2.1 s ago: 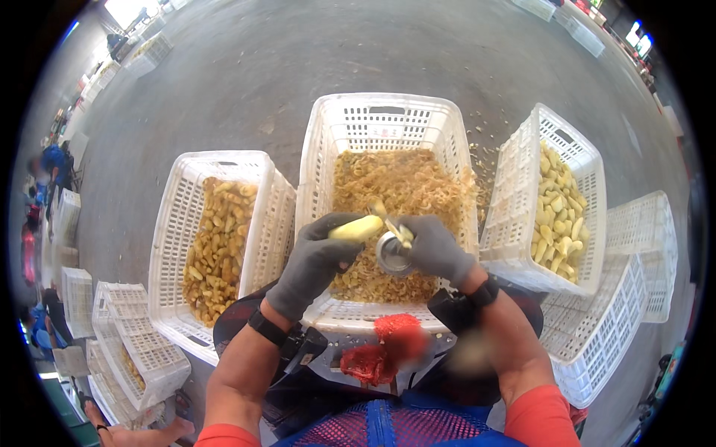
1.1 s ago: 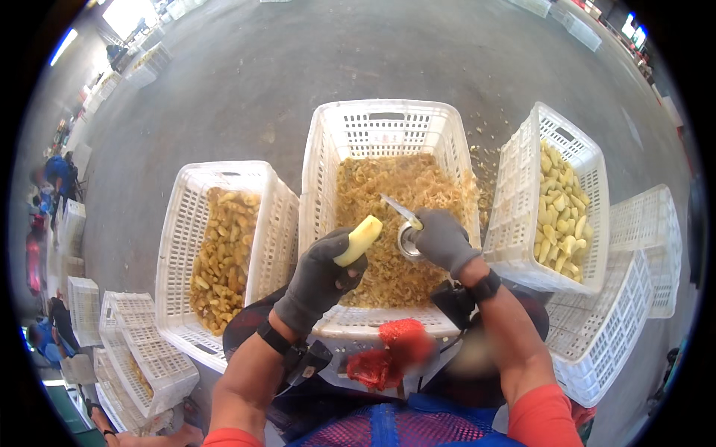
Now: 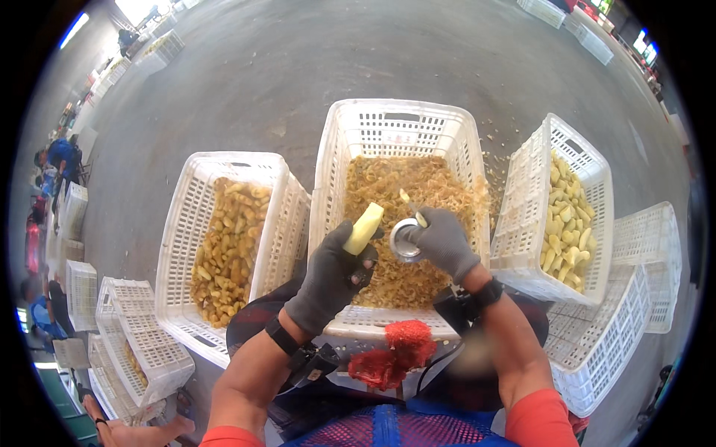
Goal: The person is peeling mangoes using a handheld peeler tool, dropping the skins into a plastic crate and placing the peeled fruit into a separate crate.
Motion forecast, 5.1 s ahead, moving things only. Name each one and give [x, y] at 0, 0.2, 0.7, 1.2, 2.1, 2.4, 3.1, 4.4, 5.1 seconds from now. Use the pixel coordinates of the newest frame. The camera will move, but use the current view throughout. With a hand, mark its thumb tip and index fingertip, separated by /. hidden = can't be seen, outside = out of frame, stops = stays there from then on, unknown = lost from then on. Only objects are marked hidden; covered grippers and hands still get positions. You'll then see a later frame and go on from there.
pale peeled oblong ginger piece: [364, 229] [361, 228] [373, 235] [383, 243] hidden hidden hidden hidden hidden
round metal peeler: [406, 240] [399, 246] [416, 241] [415, 231] [385, 268] [373, 295] [411, 320] [427, 279] [401, 226]
small knife: [416, 213] [408, 224] [426, 210] [421, 219] [408, 241] [453, 241] [468, 296] [435, 248] hidden
left hand: [349, 222]/[376, 238] [346, 218]/[376, 234] [358, 227]/[390, 245] [379, 248]/[381, 245] [377, 263]/[384, 263] [374, 321]/[379, 312] [393, 316]/[404, 303] [272, 235]/[264, 234] [315, 254]/[305, 221]
right hand: [407, 230]/[415, 229] [396, 239]/[407, 232] [417, 231]/[423, 228] [420, 221]/[410, 232] [386, 253]/[380, 255] [421, 240]/[410, 243] [440, 303]/[417, 302] [428, 275]/[425, 279] [408, 222]/[390, 223]

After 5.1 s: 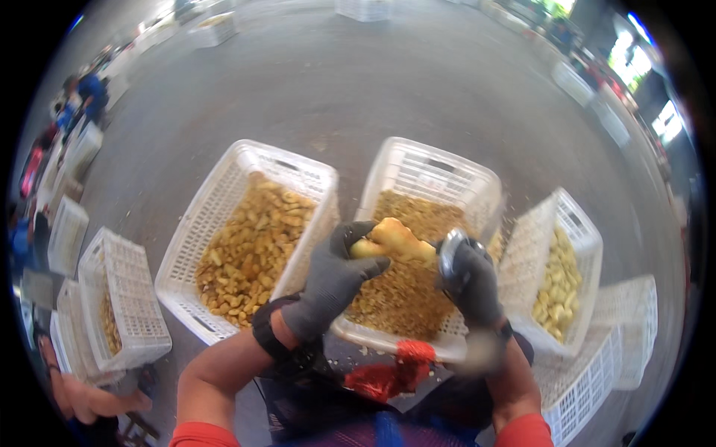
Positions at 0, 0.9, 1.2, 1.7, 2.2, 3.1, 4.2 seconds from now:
round metal peeler: [451, 255] [459, 261] [442, 270] [446, 266] [468, 255] [446, 274] [441, 275]
small knife: hidden [481, 249] [471, 250] [469, 247] [487, 237] [472, 259] [465, 256]
knobby yellow ginger piece: [394, 241] [422, 271] [413, 271] [415, 278] [419, 280] stops
left hand: [382, 262]/[376, 233] [423, 295]/[426, 270] [420, 290]/[421, 267] [413, 293]/[420, 270] [406, 288]/[419, 273] [398, 279]/[404, 272] [397, 282]/[409, 272]
right hand: [458, 253]/[442, 252] [469, 256]/[466, 251] [458, 261]/[450, 260] [452, 259]/[451, 258] [474, 249]/[476, 247] [454, 264]/[450, 271] [450, 269]/[446, 271]

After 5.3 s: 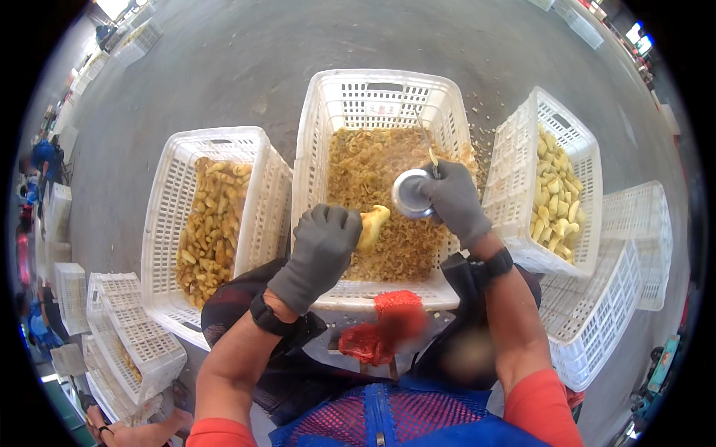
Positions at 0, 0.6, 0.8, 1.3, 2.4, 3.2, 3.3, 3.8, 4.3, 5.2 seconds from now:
round metal peeler: [414, 193] [414, 186] [383, 206] [404, 188] [387, 202] [401, 184] [414, 173] [423, 171] [393, 194] [403, 188]
small knife: [432, 153] [449, 164] [417, 181] [421, 154] [411, 171] [434, 161] [449, 157] [456, 151] [420, 168] [427, 163]
knobby yellow ginger piece: [370, 227] [356, 202] [352, 217] [363, 209] [354, 211] [373, 216] [371, 209] [359, 204] stops
left hand: [340, 233]/[353, 215] [365, 229]/[367, 215] [372, 231]/[370, 216] [368, 234]/[362, 220] [376, 243]/[379, 227] [376, 218]/[384, 210] [369, 217]/[382, 209] [368, 216]/[363, 203] [371, 220]/[368, 200] [359, 205]/[370, 204]
right hand: [416, 182]/[418, 188] [421, 175]/[418, 175] [387, 197]/[390, 193] [411, 176]/[414, 172] [396, 191]/[396, 183] [408, 170]/[403, 177] [421, 165]/[418, 167] [428, 162]/[428, 161] [399, 184]/[399, 176] [412, 169]/[411, 167]

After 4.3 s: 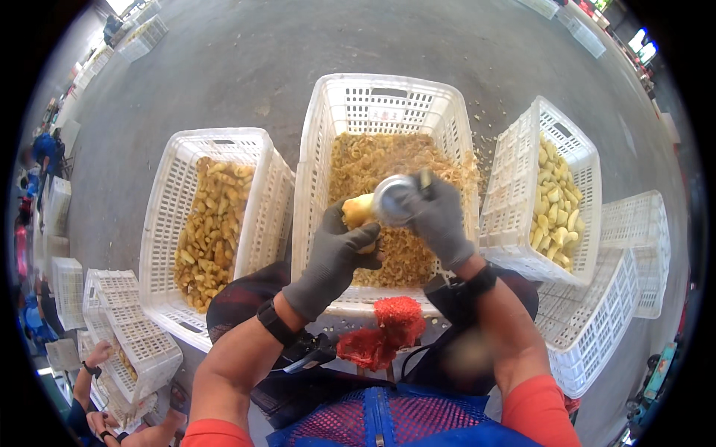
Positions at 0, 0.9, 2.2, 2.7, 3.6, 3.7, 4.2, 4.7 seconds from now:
round metal peeler: [396, 200] [406, 195] [392, 201] [389, 210] [416, 184] [400, 195] [401, 198] [397, 212]
small knife: [424, 175] [430, 170] [384, 202] [414, 184] [456, 158] [436, 164] [435, 170] [411, 179]
knobby yellow ginger piece: [359, 211] [365, 212] [366, 224] [354, 220] [357, 220] [359, 225] [380, 232] [366, 228]
left hand: [374, 226]/[371, 206] [363, 210]/[373, 210] [361, 223]/[370, 223] [348, 219]/[361, 222] [339, 217]/[356, 225] [347, 218]/[365, 227] [393, 255]/[394, 229] [383, 249]/[383, 232]
right hand: [403, 191]/[403, 183] [415, 176]/[414, 173] [406, 197]/[409, 190] [397, 197]/[399, 194] [426, 173]/[422, 171] [408, 182]/[403, 182] [406, 184]/[401, 191] [399, 206]/[403, 198]

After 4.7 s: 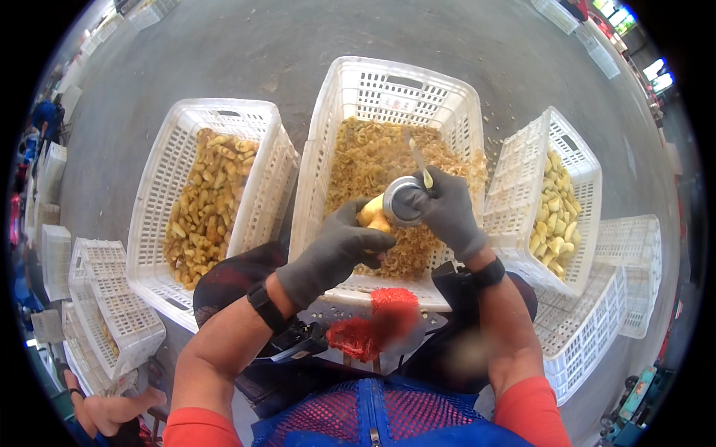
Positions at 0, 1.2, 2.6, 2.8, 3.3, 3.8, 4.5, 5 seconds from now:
round metal peeler: [405, 201] [402, 198] [412, 209] [408, 212] [399, 217] [417, 202] [408, 195] [430, 183]
small knife: [423, 169] [410, 187] [435, 176] [428, 178] [419, 185] [455, 173] [429, 168] [467, 153]
knobby yellow ginger piece: [374, 213] [374, 206] [383, 189] [379, 191] [371, 198] [377, 194] [371, 215] [387, 226]
left hand: [390, 238]/[389, 220] [384, 231]/[388, 218] [406, 226]/[379, 181] [405, 230]/[375, 181] [393, 232]/[370, 193] [392, 224]/[384, 195] [377, 256]/[381, 221] [374, 222]/[399, 235]
right hand: [408, 195]/[413, 188] [415, 196]/[418, 191] [415, 197]/[394, 204] [412, 199]/[395, 207] [399, 199]/[386, 216] [423, 186]/[410, 193] [418, 182]/[422, 179] [437, 171]/[428, 170]

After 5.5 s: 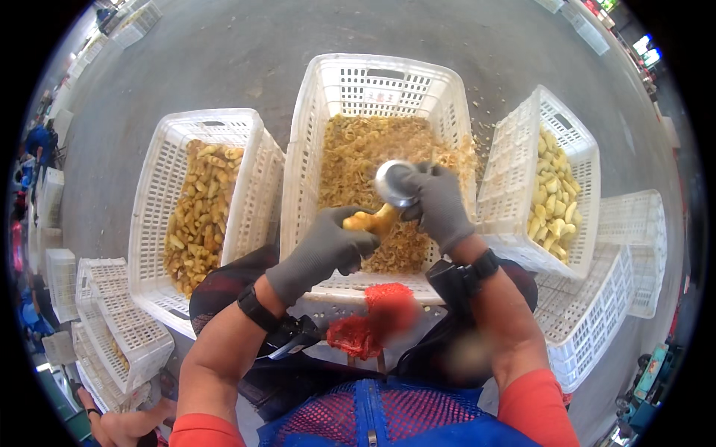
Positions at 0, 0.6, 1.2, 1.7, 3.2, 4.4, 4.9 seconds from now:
round metal peeler: [397, 183] [424, 176] [431, 173] [432, 170] [402, 201] [428, 163] [383, 216]
small knife: [432, 160] [459, 152] [456, 150] [452, 152] [447, 163] [471, 133] [404, 186]
knobby yellow ginger piece: [374, 222] [370, 218] [370, 220] [371, 220] [366, 206] [369, 237] [361, 247]
left hand: [377, 242]/[378, 229] [361, 240]/[363, 231] [358, 234]/[365, 229] [360, 230]/[365, 232] [373, 230]/[380, 187] [383, 262]/[393, 222] [379, 271]/[393, 236]
right hand: [407, 170]/[405, 175] [427, 166]/[426, 169] [438, 165]/[435, 163] [420, 169]/[425, 167] [410, 187]/[408, 186] [428, 160]/[425, 158] [391, 196]/[395, 188]

